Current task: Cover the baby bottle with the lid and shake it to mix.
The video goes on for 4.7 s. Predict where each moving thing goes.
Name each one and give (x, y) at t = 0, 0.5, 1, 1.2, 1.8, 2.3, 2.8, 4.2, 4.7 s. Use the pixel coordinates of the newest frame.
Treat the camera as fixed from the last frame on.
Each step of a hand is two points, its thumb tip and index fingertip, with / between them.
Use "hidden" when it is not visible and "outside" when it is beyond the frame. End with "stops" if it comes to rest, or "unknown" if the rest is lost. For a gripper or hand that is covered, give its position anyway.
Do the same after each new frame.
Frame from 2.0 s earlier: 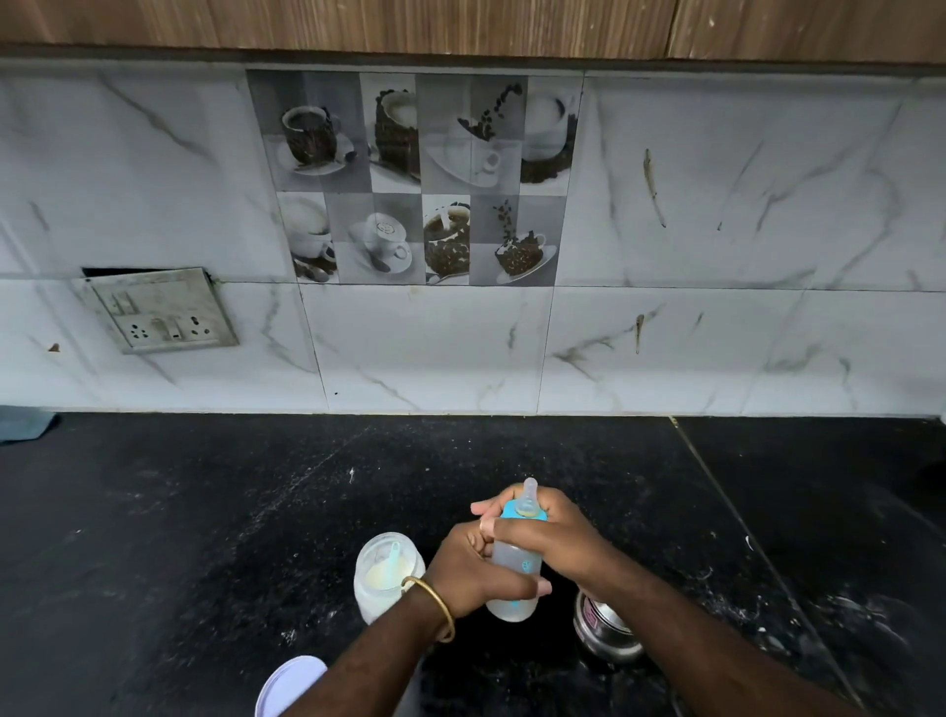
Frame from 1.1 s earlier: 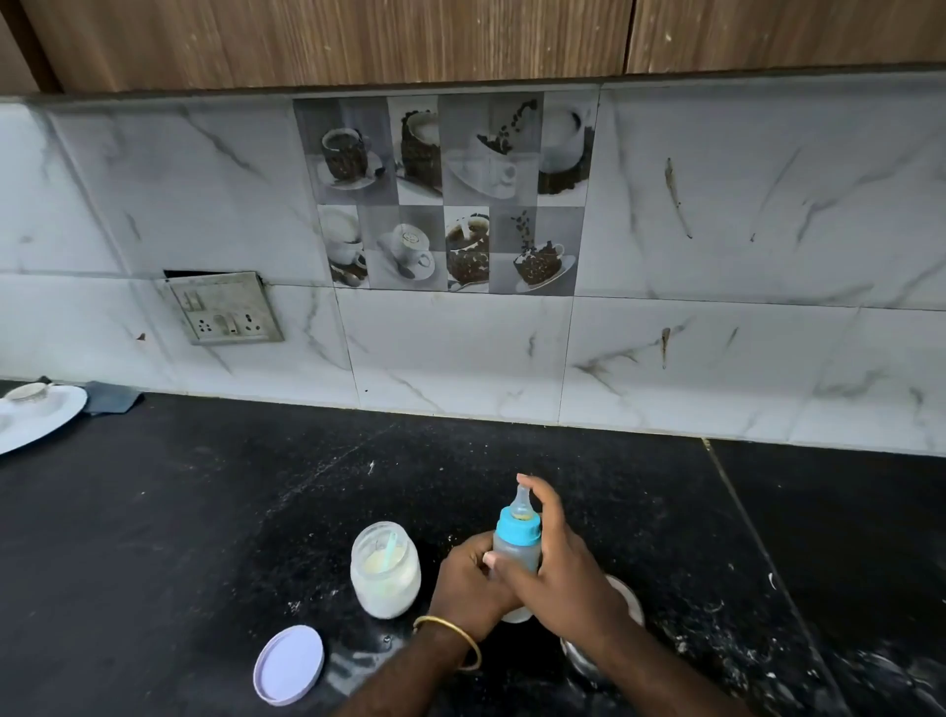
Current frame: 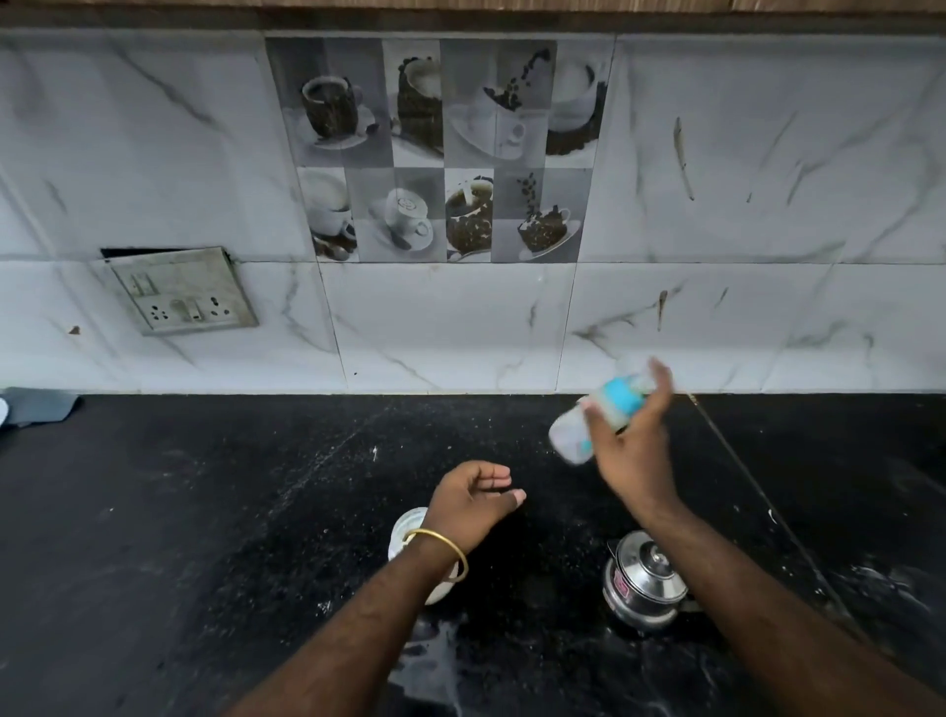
baby bottle with blue collar: (599, 415) (587, 411) (559, 476) (568, 434) (551, 461) (570, 408) (551, 479) (577, 414) (555, 492)
left hand: (517, 500)/(507, 479) (504, 473)/(498, 456) (508, 467)/(498, 452) (507, 464)/(499, 451) (503, 465)/(493, 450) (501, 462)/(493, 447) (502, 466)/(494, 450) (508, 460)/(500, 444) (512, 460)/(505, 444)
right hand: (585, 408)/(642, 360) (577, 397)/(630, 354) (535, 473)/(554, 407) (553, 434)/(594, 375) (536, 463)/(566, 399) (554, 415)/(593, 359) (531, 487)/(548, 423) (565, 417)/(614, 364) (536, 492)/(550, 425)

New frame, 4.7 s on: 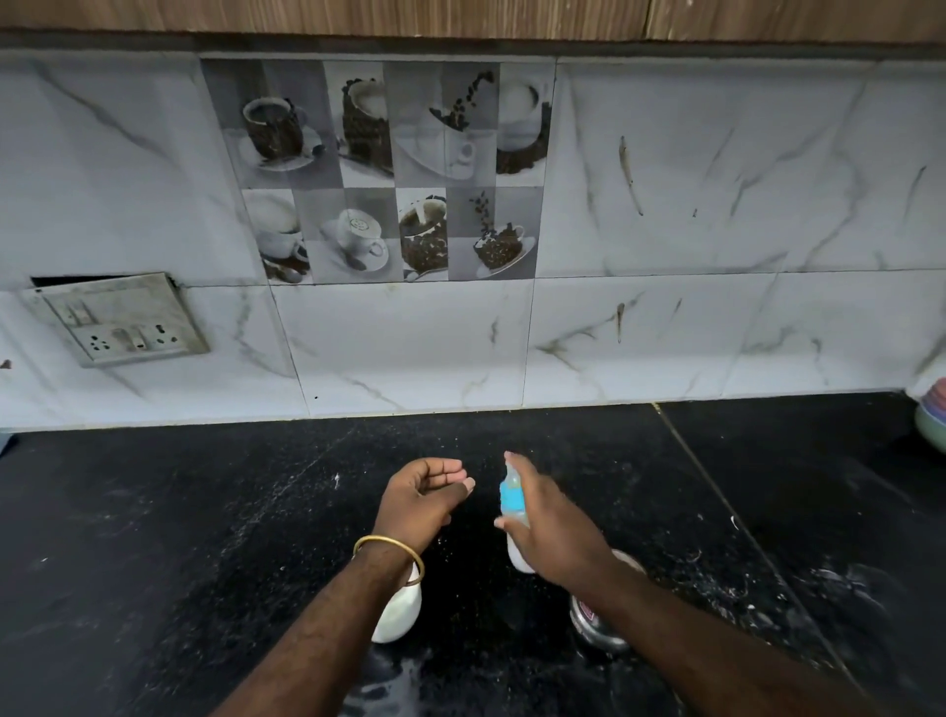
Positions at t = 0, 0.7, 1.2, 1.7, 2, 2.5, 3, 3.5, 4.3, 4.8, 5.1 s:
baby bottle with blue collar: (514, 516) (519, 504) (523, 466) (516, 470) (515, 493) (521, 478) (530, 458) (512, 515) (506, 521) (541, 439) (540, 444)
right hand: (495, 517)/(507, 446) (502, 503)/(519, 434) (508, 464)/(546, 404) (505, 465)/(538, 401) (501, 488)/(526, 421) (510, 475)/(542, 410) (521, 452)/(563, 391) (495, 507)/(513, 434) (508, 485)/(535, 455) (510, 450)/(559, 390) (516, 437)/(574, 378)

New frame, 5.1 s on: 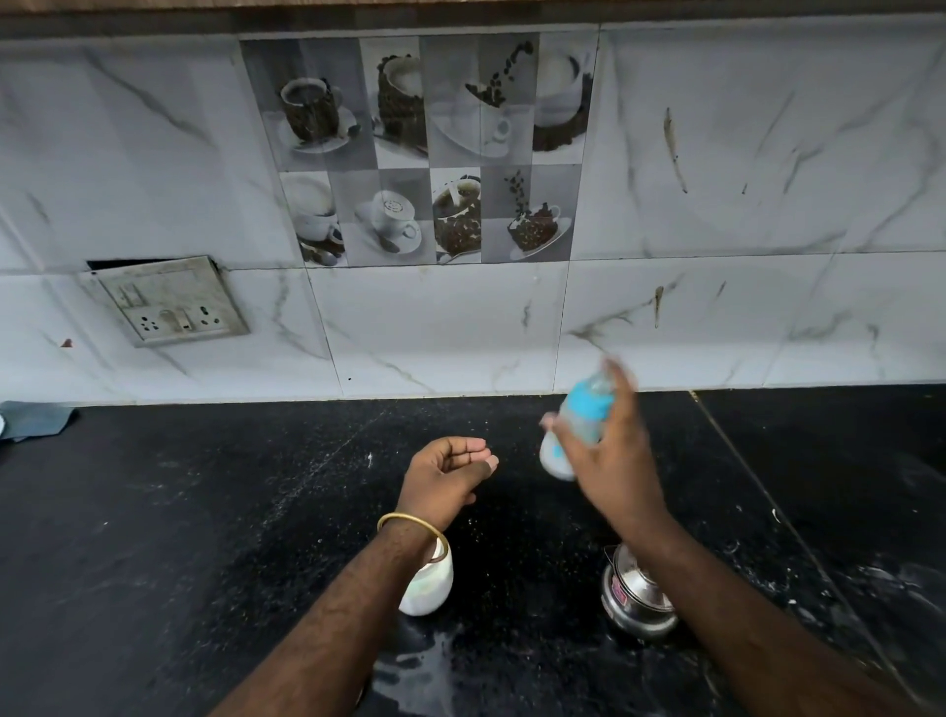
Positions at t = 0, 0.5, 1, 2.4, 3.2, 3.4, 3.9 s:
baby bottle with blue collar: (576, 427) (549, 500) (575, 454) (572, 462) (557, 512) (607, 440) (571, 485)
right hand: (552, 420)/(614, 361) (522, 497)/(548, 423) (550, 448)/(611, 397) (555, 450)/(612, 396) (531, 500)/(563, 430) (578, 433)/(653, 392) (551, 467)/(599, 412)

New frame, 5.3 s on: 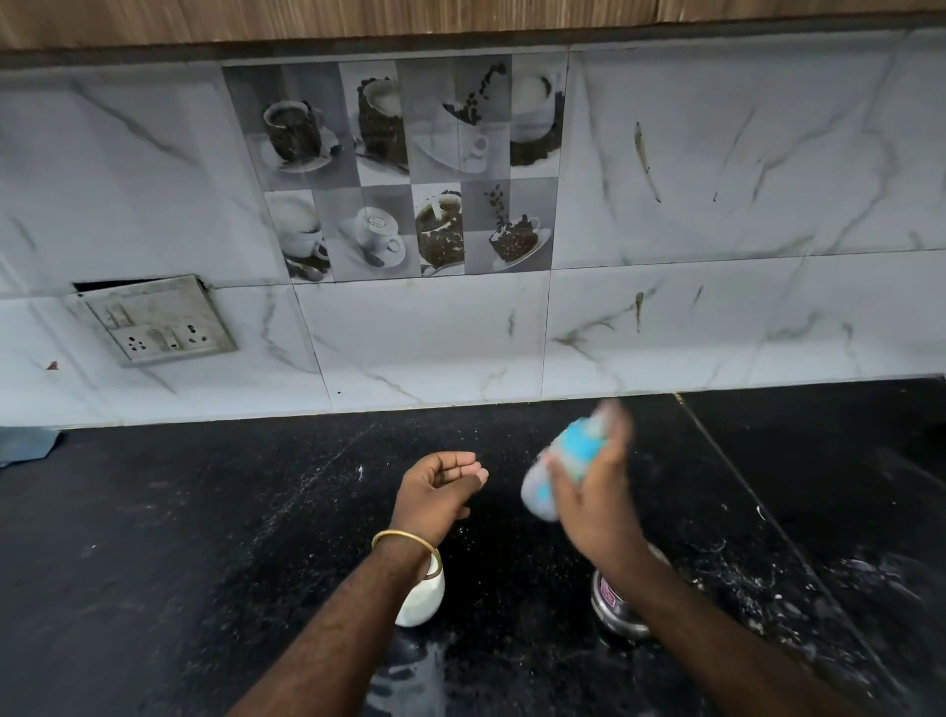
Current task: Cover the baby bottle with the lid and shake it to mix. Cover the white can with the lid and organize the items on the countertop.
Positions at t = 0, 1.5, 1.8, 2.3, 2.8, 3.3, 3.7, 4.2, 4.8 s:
baby bottle with blue collar: (563, 466) (526, 527) (521, 525) (515, 527) (514, 530) (515, 525) stops
round lavender jar lid: hidden (310, 680) (310, 680) (310, 680) (310, 680) (319, 697) (326, 711) (311, 664) (347, 537)
left hand: (480, 481)/(477, 462) (506, 515)/(503, 502) (507, 481)/(527, 514) (495, 476)/(525, 506) (508, 481)/(531, 510) (455, 521)/(461, 518) (359, 681)/(304, 650) (357, 669)/(310, 653) (351, 515)/(389, 514)
right hand: (549, 453)/(600, 403) (503, 539)/(535, 460) (499, 533)/(517, 494) (498, 514)/(521, 471) (496, 526)/(526, 479) (466, 529)/(488, 443) (377, 624)/(366, 572) (342, 660)/(327, 594) (344, 575)/(349, 488)

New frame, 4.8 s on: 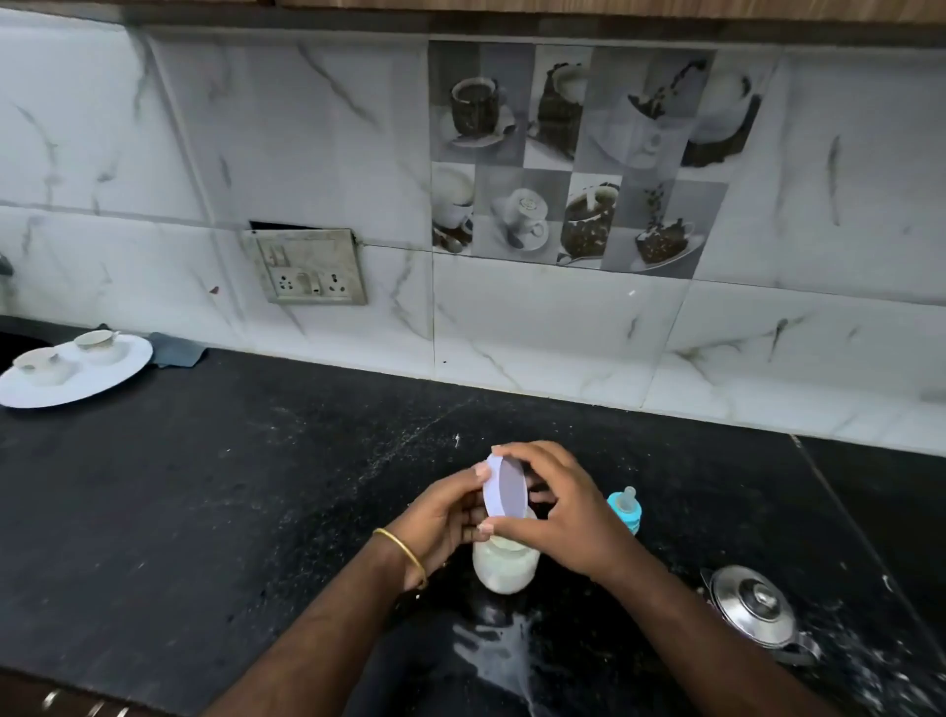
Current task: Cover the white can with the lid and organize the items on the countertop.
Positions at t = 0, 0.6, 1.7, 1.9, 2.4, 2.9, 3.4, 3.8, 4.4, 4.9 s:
white powder jar: (506, 554) (502, 555) (500, 554) (500, 553) (494, 553) (501, 551) (509, 550) (517, 556) (536, 559) (539, 561)
round lavender jar lid: (504, 489) (497, 520) (497, 525) (499, 525) (493, 522) (498, 518) (520, 521) (531, 523) (550, 529) (548, 528)
small steel kettle: (749, 611) (749, 611) (749, 611) (749, 611) (749, 611) (749, 611) (749, 611) (738, 617) (684, 596) (681, 591)
left hand: (490, 472)/(516, 481) (522, 586)/(508, 519) (526, 585)/(508, 518) (527, 583)/(505, 516) (521, 594)/(511, 523) (530, 582)/(522, 522) (542, 585)/(507, 500) (546, 571)/(519, 511) (570, 578)/(535, 518) (564, 564)/(538, 500)
right hand: (485, 524)/(495, 447) (487, 549)/(488, 492) (491, 561)/(497, 497) (494, 571)/(495, 490) (478, 556)/(487, 506) (477, 551)/(497, 515) (565, 585)/(582, 493) (729, 634)/(733, 553) (655, 577)/(698, 547) (664, 580)/(698, 542)

